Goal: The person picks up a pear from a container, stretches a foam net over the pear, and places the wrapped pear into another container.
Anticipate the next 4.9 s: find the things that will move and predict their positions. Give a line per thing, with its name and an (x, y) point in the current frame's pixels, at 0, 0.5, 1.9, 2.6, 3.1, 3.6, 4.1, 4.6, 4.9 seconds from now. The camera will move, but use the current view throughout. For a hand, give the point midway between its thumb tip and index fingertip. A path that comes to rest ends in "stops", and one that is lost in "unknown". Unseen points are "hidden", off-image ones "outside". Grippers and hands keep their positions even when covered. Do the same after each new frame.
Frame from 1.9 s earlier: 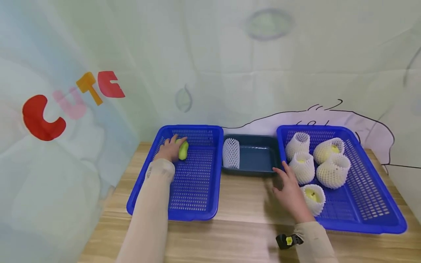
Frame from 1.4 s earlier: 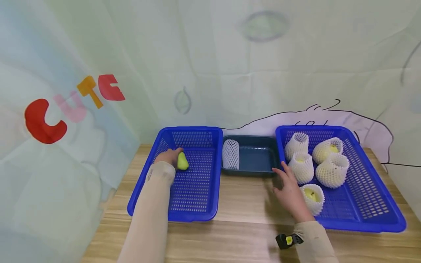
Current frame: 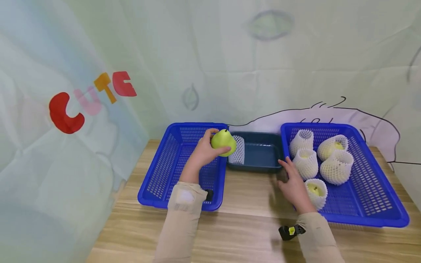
green pear: (224, 143) (241, 152) (259, 184) (260, 187) (255, 188) stops
white foam net: (238, 150) (238, 150) (238, 150) (238, 150) (238, 150) (238, 150) (236, 148) (245, 145) (238, 160)
left hand: (216, 139) (231, 147) (250, 179) (249, 177) (217, 171) (217, 172) (216, 173) (222, 168) (233, 157)
right hand: (270, 171) (279, 167) (279, 166) (279, 166) (279, 165) (235, 140) (234, 147) (251, 138) (246, 151)

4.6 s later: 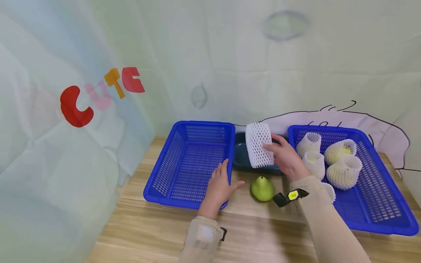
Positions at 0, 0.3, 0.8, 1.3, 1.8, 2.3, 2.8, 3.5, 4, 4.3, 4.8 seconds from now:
green pear: (263, 189) (263, 189) (263, 189) (262, 186) (259, 184) (253, 181) (251, 172) (252, 167) (251, 162) stops
white foam net: (259, 145) (253, 157) (242, 153) (237, 153) (225, 152) (232, 153) (241, 157) (247, 161) (249, 159) stops
left hand: (228, 168) (240, 157) (233, 158) (229, 157) (219, 152) (225, 154) (232, 158) (239, 165) (241, 164) (239, 163) (242, 163)
right hand: (258, 139) (253, 152) (258, 166) (255, 186) (250, 183) (244, 178) (248, 169) (255, 161) (256, 160) (257, 162) (244, 155)

